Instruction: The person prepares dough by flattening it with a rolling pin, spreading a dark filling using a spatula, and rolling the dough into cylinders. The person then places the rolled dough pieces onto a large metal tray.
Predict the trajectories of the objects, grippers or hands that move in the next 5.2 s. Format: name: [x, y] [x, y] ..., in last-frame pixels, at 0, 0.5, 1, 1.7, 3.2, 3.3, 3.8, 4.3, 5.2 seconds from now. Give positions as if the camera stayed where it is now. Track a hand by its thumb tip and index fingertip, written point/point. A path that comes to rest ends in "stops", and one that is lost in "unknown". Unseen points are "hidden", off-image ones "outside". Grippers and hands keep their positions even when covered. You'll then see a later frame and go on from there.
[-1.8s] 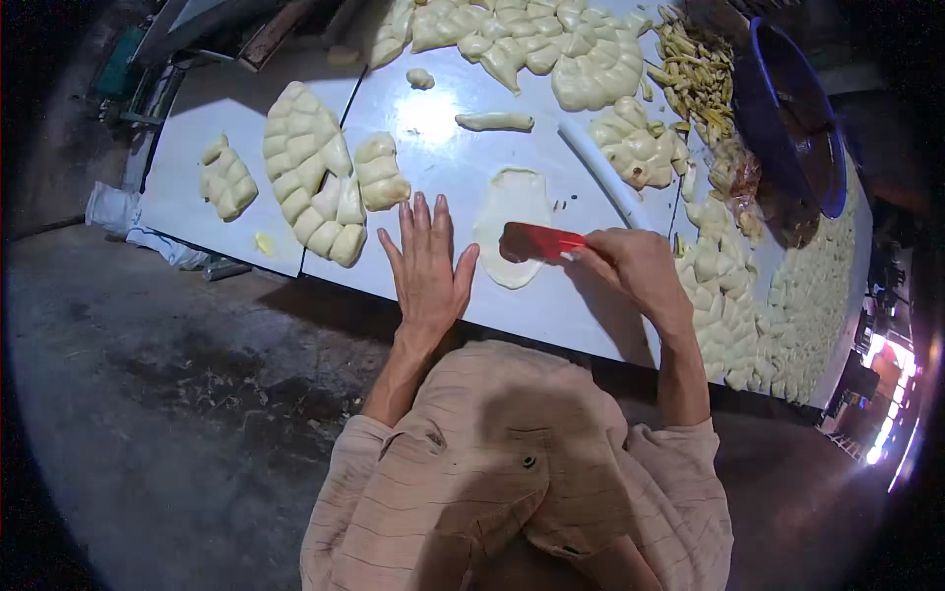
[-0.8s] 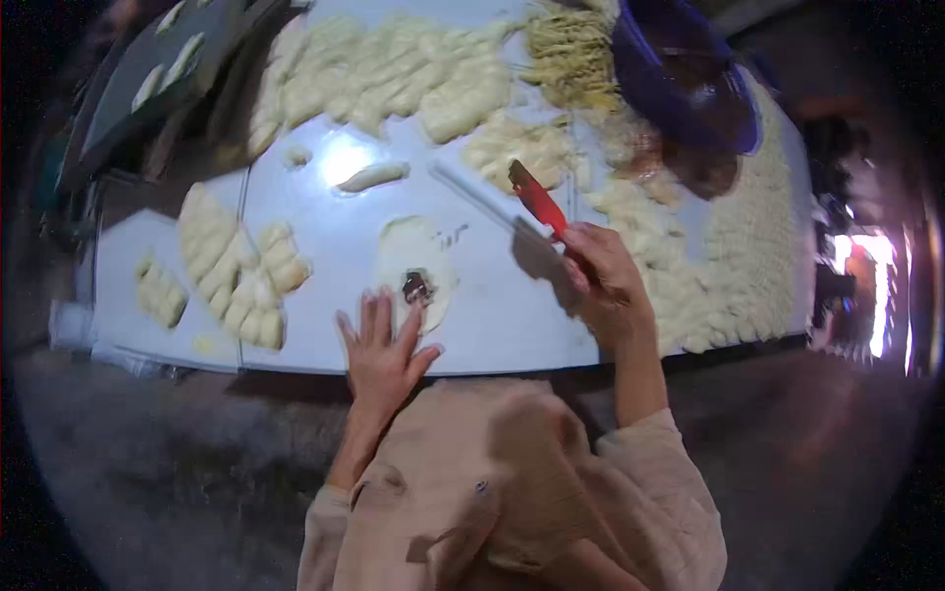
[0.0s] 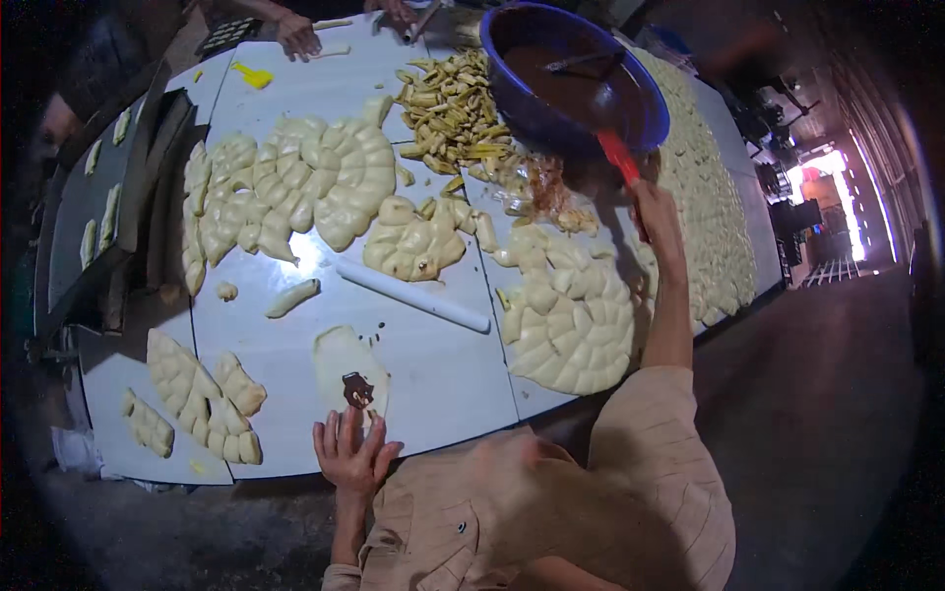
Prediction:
red spatula: [628, 173] [574, 217] stops
dough piece with dark filling: [351, 377] [351, 377] [351, 377] [355, 383] [350, 363] [348, 363] [351, 360] [345, 357] [345, 354]
yellow banana slice: hidden hidden [467, 183] [369, 393] hidden hidden hidden hidden hidden
left hand: [397, 439]/[378, 418] [391, 441]/[367, 424] [392, 432]/[370, 415] [375, 431]/[366, 417] [361, 398]/[352, 381] [354, 392]/[347, 378] [341, 390]/[335, 378] [333, 393]/[323, 376] [356, 394]/[324, 337]
right hand: [633, 178]/[626, 194] [502, 187]/[505, 168] [465, 201]/[469, 186] [399, 414]/[389, 393] [375, 382]/[378, 368] [377, 384]/[374, 368] [377, 349]/[384, 332] [389, 363]/[382, 344] [376, 371]/[360, 325]

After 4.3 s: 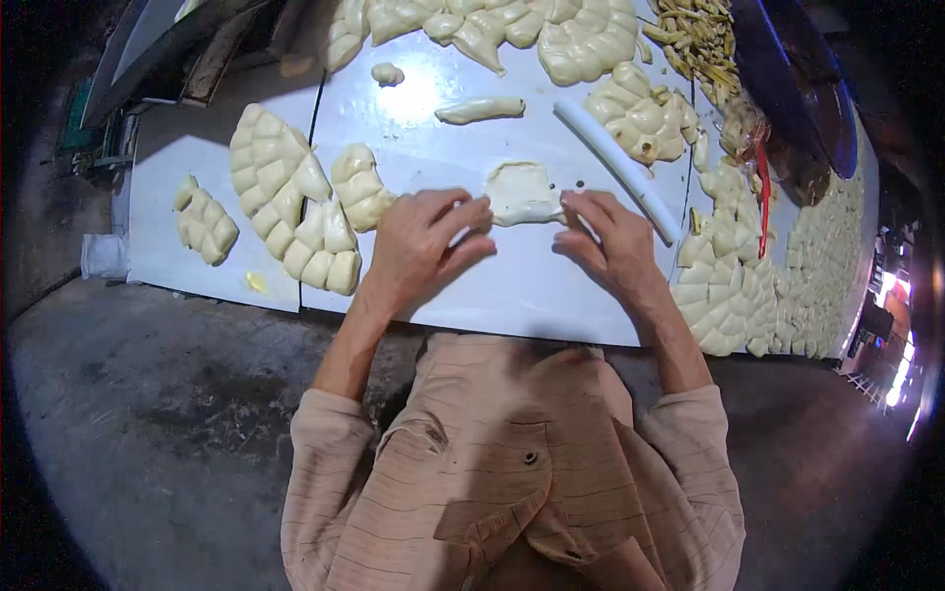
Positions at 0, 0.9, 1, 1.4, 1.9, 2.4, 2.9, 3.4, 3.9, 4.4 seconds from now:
dough piece with dark filling: [524, 197] [520, 193] [521, 189] [518, 183] [518, 177] [515, 155] [506, 155] [486, 150] [477, 151] [477, 153]
rolled dough cylinder: [480, 111] [480, 111] [480, 111] [480, 111] [480, 111] [480, 111] [480, 111] [480, 111] [476, 108] [479, 139]
left hand: [482, 233]/[482, 208] [505, 244]/[493, 164] [494, 236]/[496, 186] [496, 208]/[491, 187] [500, 207]/[502, 185] [497, 161]/[497, 139] [491, 166]/[487, 151] [460, 167]/[459, 146] [449, 120]/[444, 91] [441, 156]/[454, 140]
right hand: [564, 225]/[567, 200] [546, 227]/[547, 169] [549, 229]/[550, 189] [545, 206]/[547, 182] [544, 199]/[539, 168] [538, 163]/[534, 129] [532, 165]/[525, 141] [522, 174]/[514, 145] [518, 115]/[513, 90] [517, 144]/[502, 123]

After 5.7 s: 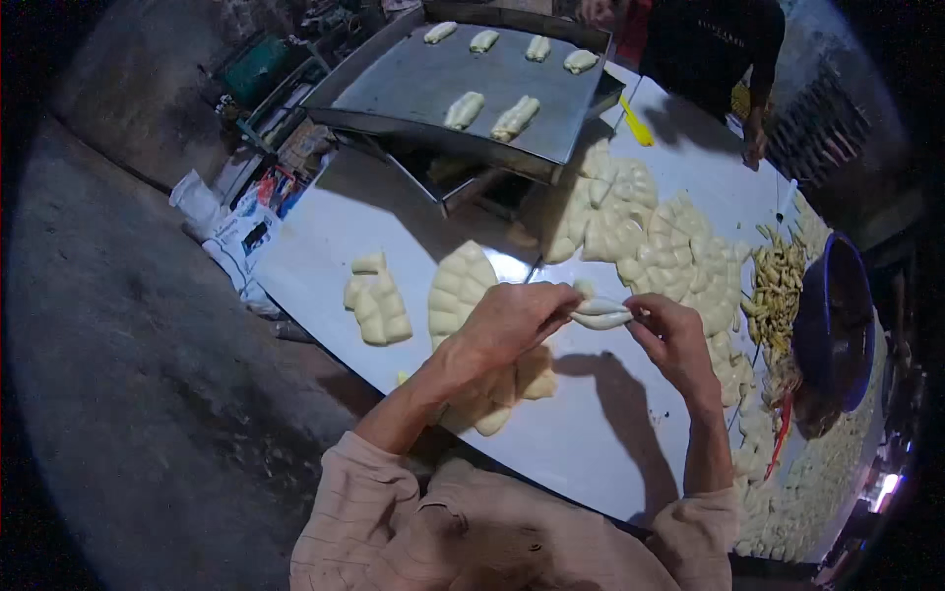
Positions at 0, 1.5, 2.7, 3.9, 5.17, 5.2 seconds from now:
pale dough piece: [547, 384] [547, 384] [547, 384] [570, 381] [603, 439] [606, 442]
left hand: [563, 316]/[570, 299] [405, 90]/[392, 82] [379, 340]/[379, 320] [542, 377]/[566, 355] [570, 455]/[596, 423] [572, 465]/[598, 433]
right hand: [630, 325]/[630, 305] [416, 61]/[422, 48] [542, 448]/[593, 409] [586, 381]/[594, 370] [616, 429]/[632, 419] [621, 431]/[638, 420]

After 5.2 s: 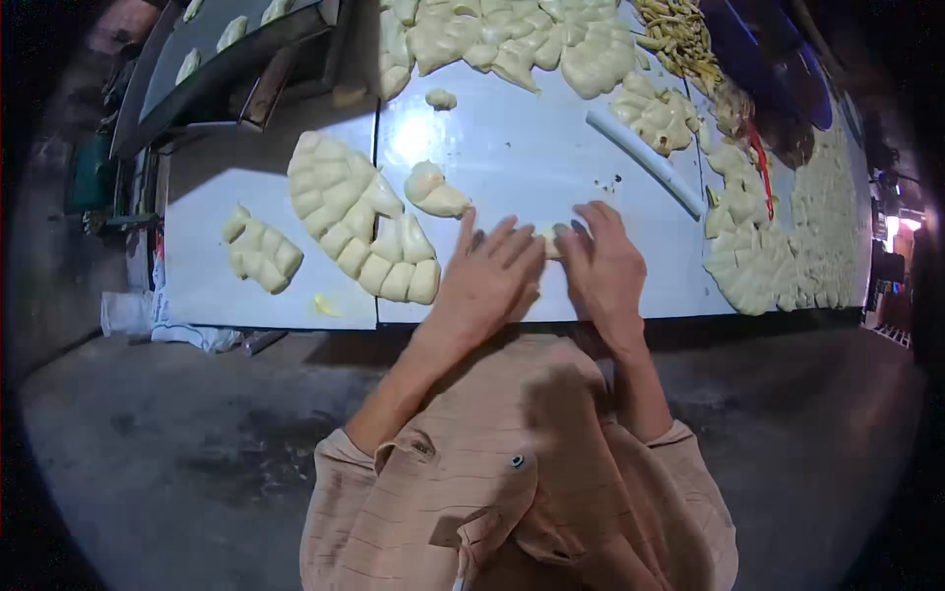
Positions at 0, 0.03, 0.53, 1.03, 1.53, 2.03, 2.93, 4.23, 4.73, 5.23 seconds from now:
white rolling pin: [648, 161] [648, 161] [648, 161] [648, 161] [648, 161] [648, 161] [563, 243] [571, 284] [558, 226] [551, 165]
pale dough piece: [548, 244] [554, 245] [565, 243] [570, 238] [570, 238] [559, 235] [561, 243] [561, 246] [561, 232] [554, 221]
left hand: [533, 282]/[538, 233] [543, 292]/[548, 243] [558, 305]/[543, 243] [549, 304]/[536, 244] [542, 305]/[525, 249] [559, 303]/[536, 239] [535, 261]/[509, 211] [555, 301]/[529, 249] [519, 201]/[501, 164] [506, 93]/[489, 63]
right hand: [564, 228]/[577, 210] [570, 226]/[584, 206] [597, 222]/[638, 177] [753, 192]/[718, 153] [760, 106]/[793, 95] [556, 302]/[556, 239] [593, 246]/[595, 205] [589, 297]/[580, 263] [572, 201]/[572, 156] [548, 99]/[550, 57]

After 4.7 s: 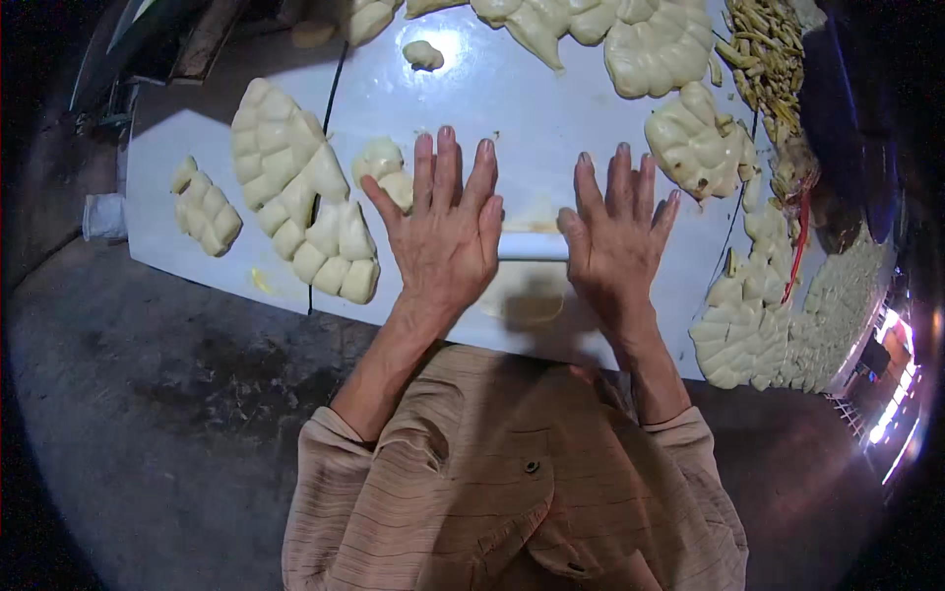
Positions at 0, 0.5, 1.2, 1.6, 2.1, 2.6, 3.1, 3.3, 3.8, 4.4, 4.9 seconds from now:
white rolling pin: [532, 245] [546, 167] [625, 141] stops
pale dough piece: [378, 161] [378, 161] [378, 161] [399, 161] [417, 169] [424, 169] [465, 169] [516, 80] [448, 103] [541, 185] [602, 263]
small dough ball: [422, 55] [422, 55] [422, 55] [422, 55] [422, 55] [422, 55] [422, 55] [422, 55] [438, 96] hidden hidden
left hand: [494, 199]/[483, 147] [514, 55]/[502, 12] [539, 251]/[515, 165] [410, 196]/[417, 150] [385, 178]/[396, 140] [410, 167]/[411, 131] [412, 171]/[423, 139] [416, 184]/[419, 134] [416, 108]/[430, 51] [421, 177]/[431, 137] [558, 274]/[548, 209]
right hand: [563, 211]/[580, 157] [567, 80]/[589, 24] [528, 254]/[548, 173] [484, 209]/[503, 173] [435, 165]/[430, 150] [414, 150]/[430, 133] [435, 176]/[454, 170] [477, 57]/[490, 64] [431, 100]/[441, 83] [580, 173]/[559, 164] [624, 250]/[630, 199]

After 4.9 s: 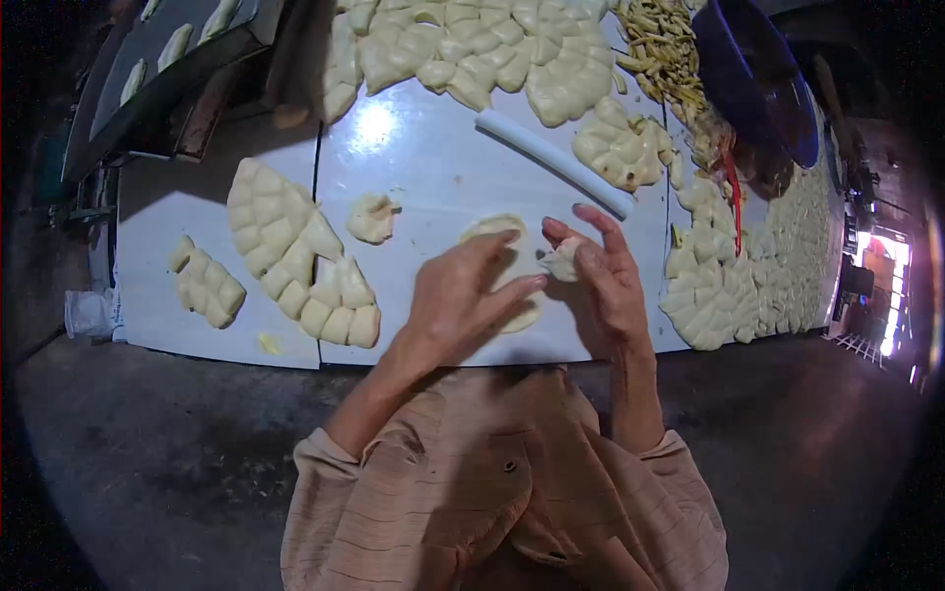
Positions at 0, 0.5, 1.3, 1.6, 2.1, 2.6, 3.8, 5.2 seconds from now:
white rolling pin: [555, 161] [555, 161] [555, 161] [555, 161] [555, 159] [600, 293] [597, 286] [609, 298]
pale dough piece: [564, 260] [589, 292] [593, 278] [587, 283] [587, 280] [587, 284] [589, 273] [597, 275]
left hand: [531, 282]/[511, 232] [595, 312]/[576, 265] [596, 313]/[596, 274] [599, 327]/[573, 269] [600, 339]/[593, 287] [575, 304]/[549, 258] [578, 269]/[572, 221] [579, 273]/[580, 228]
right hand: [579, 244]/[574, 206] [595, 279]/[592, 268] [616, 289]/[620, 232] [589, 336]/[597, 265] [577, 174]/[576, 162] [619, 291]/[618, 251] [601, 295]/[603, 252] [627, 309]/[628, 277]

